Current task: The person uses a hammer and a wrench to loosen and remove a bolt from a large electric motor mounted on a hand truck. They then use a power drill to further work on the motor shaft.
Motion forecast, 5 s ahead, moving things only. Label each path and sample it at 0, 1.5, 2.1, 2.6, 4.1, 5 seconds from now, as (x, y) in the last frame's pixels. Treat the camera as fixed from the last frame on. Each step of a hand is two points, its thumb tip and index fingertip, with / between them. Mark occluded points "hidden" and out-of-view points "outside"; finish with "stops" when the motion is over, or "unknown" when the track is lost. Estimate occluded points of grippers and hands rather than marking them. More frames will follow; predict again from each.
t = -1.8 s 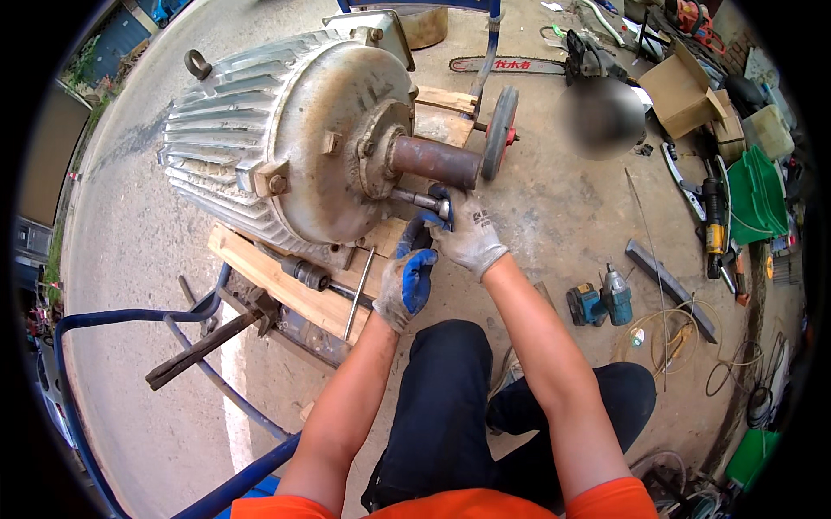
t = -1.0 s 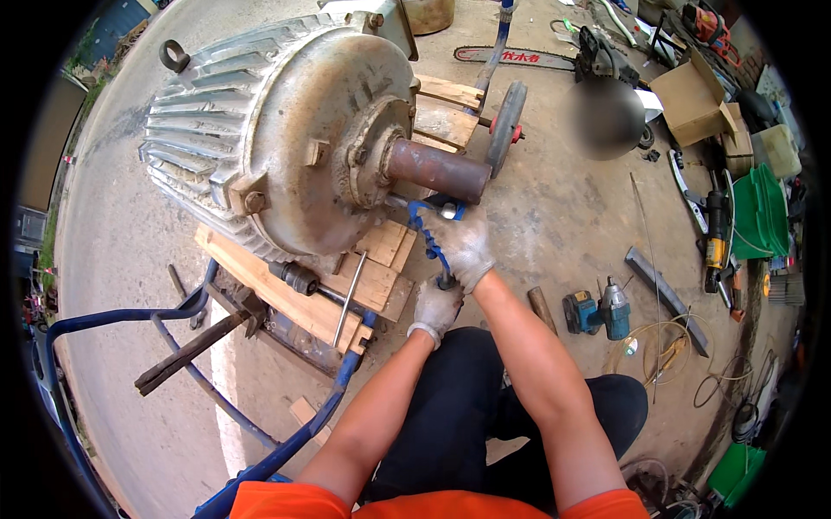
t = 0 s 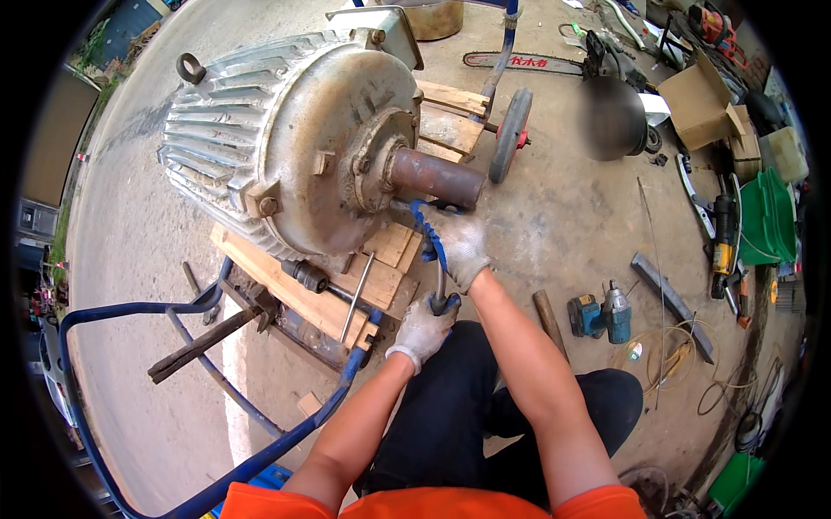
ratchet wrench with green-tipped handle: (441, 272) (447, 252) (450, 310) (470, 295) (455, 257) (432, 296)
left hand: (457, 303)/(445, 316) (286, 104)/(294, 62) (292, 129)/(302, 74) (294, 124)/(306, 74) (290, 138)/(312, 92) (406, 211)/(415, 209)
right hand: (419, 203)/(424, 214) (426, 220)/(437, 209) (472, 238)/(455, 217) (453, 253)/(461, 249) (419, 248)/(441, 241) (402, 319)/(421, 303)

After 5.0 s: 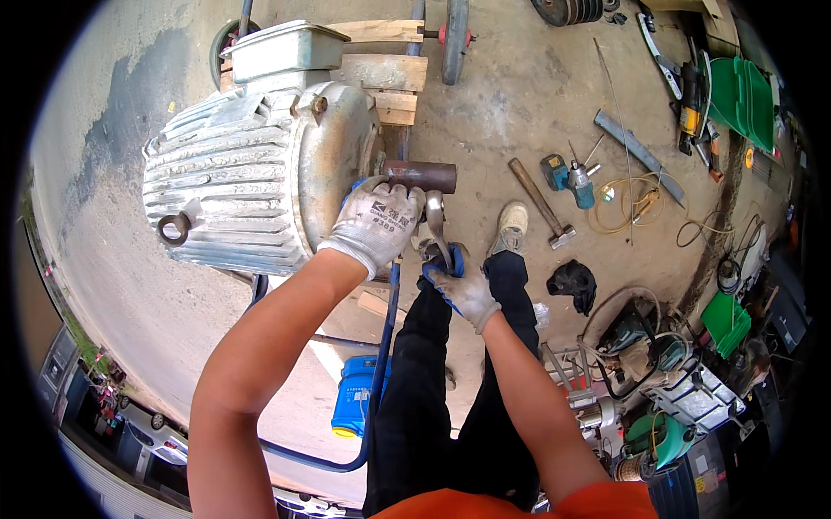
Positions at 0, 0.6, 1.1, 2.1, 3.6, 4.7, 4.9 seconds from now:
ratchet wrench with green-tipped handle: (440, 247) (434, 265) (438, 260) (455, 280) (456, 143) (482, 207) (478, 190)
left hand: (404, 208)/(407, 198) (401, 215)/(415, 191) (423, 221)/(421, 201) (416, 199)/(419, 184) (419, 177)/(434, 193) (429, 182)/(443, 183) (425, 177)/(442, 184)
right hand: (425, 261)/(431, 238) (416, 296)/(424, 295) (424, 301)/(430, 282) (441, 366)/(437, 310) (433, 56)/(431, 80) (480, 222)/(472, 202) (481, 186)/(478, 178)

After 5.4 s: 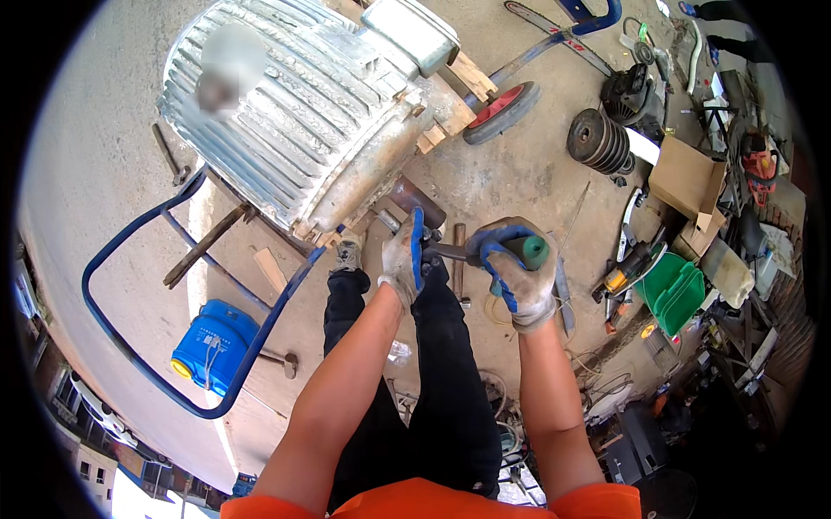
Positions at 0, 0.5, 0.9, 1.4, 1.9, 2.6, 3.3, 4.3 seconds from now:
ratchet wrench with green-tipped handle: (470, 254) (482, 201) (465, 257) (487, 169) (480, 161) (477, 233) (470, 170) (472, 167)
left hand: (419, 206)/(430, 222) (437, 171)/(437, 170) (428, 173)/(429, 171) (424, 176)/(425, 177) (429, 170)/(432, 175) (427, 175)/(425, 178) stops
right hand: (493, 247)/(493, 238) (491, 198)/(494, 187) (459, 250)/(468, 222) (509, 123)/(499, 129) (498, 120)/(489, 125) (507, 180)/(500, 175) (490, 129)/(487, 133) (493, 121)/(486, 126)

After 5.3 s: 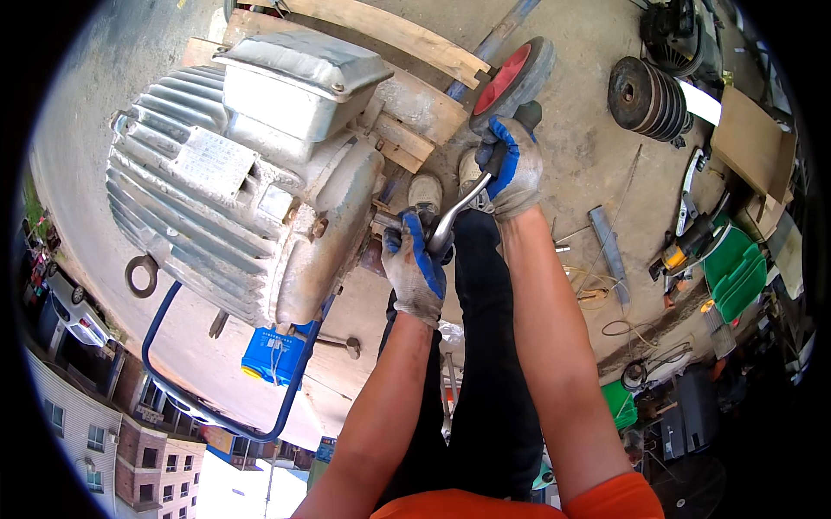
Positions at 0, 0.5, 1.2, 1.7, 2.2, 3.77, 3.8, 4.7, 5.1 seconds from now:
ratchet wrench with green-tipped handle: (475, 189) (484, 211) (476, 195) (503, 301) (429, 337) (451, 276) (442, 318) (437, 254) (437, 303)
left hand: (432, 224)/(421, 213) (418, 215)/(418, 216) (416, 213)/(416, 216) (429, 298)/(437, 283) (372, 279)/(390, 258) (377, 283)/(391, 264) (377, 284)/(390, 265) (391, 294)/(381, 262) (379, 280)/(386, 265)
right hand: (500, 120)/(493, 124) (507, 160)/(508, 153) (502, 127)/(494, 132) (550, 253)/(542, 251) (423, 382)/(429, 360) (472, 254)/(458, 251) (447, 322)/(436, 306) (465, 180)/(453, 191) (442, 303)/(445, 290)

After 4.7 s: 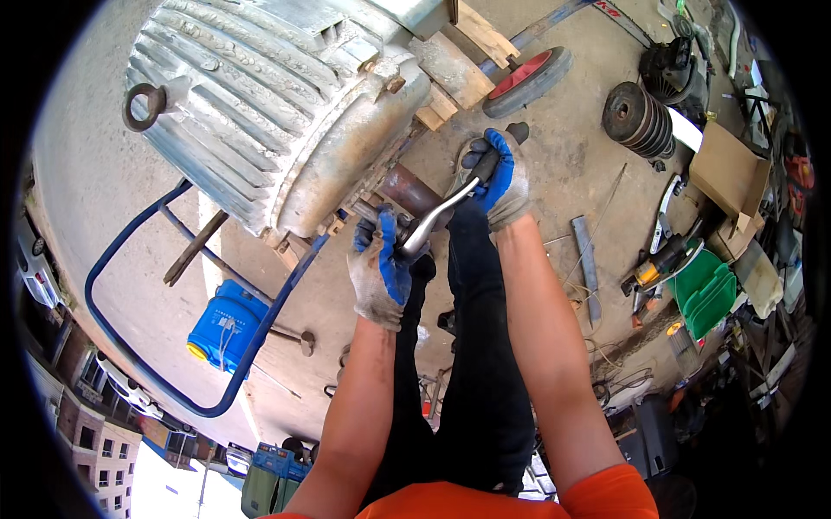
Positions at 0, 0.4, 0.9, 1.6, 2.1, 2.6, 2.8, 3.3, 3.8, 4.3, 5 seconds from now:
ratchet wrench with green-tipped handle: (457, 196) (461, 234) (469, 205) (466, 254) (429, 241) (441, 221) (438, 224) (429, 228) (403, 237) (443, 213) (472, 190)
left hand: (403, 230)/(389, 205) (389, 217)/(397, 206) (389, 213)/(403, 210) (400, 228)/(411, 221) (402, 175)/(418, 160) (404, 172)/(424, 156) (412, 175)/(424, 160) (416, 170)/(427, 160) (419, 165)/(427, 149) (428, 162)/(440, 154) (441, 151)/(458, 133)
right hand: (495, 130)/(482, 138) (486, 211)/(491, 197) (510, 149)/(503, 151) (500, 233)/(494, 233) (409, 283)/(415, 259) (419, 252)/(420, 237) (403, 262)/(408, 243) (394, 271)/(387, 263) (387, 277)/(370, 273) (416, 257)/(416, 247) (440, 221)/(443, 204)

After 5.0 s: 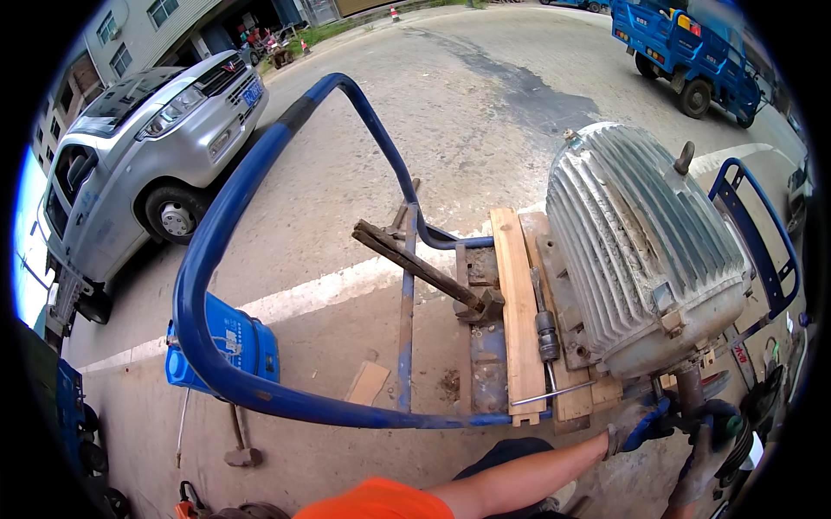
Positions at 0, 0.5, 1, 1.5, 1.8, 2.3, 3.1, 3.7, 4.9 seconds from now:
ratchet wrench with green-tipped handle: (695, 423) (690, 422) (693, 417) (689, 426) (657, 435) (655, 434) (633, 443) (651, 438) (673, 434)
left hand: (666, 402)/(676, 395) (670, 396)/(677, 397) (672, 392)/(680, 397) (666, 398)/(676, 400) (662, 398)/(665, 399) (659, 394)/(668, 394) (661, 393)/(664, 400) (661, 395)/(660, 398) (691, 383)/(700, 379)
right hand: (690, 426)/(704, 407) (672, 426)/(680, 408) (637, 432)/(635, 416) (697, 417)/(703, 406) (658, 445)/(671, 424) (642, 441)/(659, 421) (625, 455)/(638, 433) (642, 439)/(654, 427) (682, 452)/(700, 421)

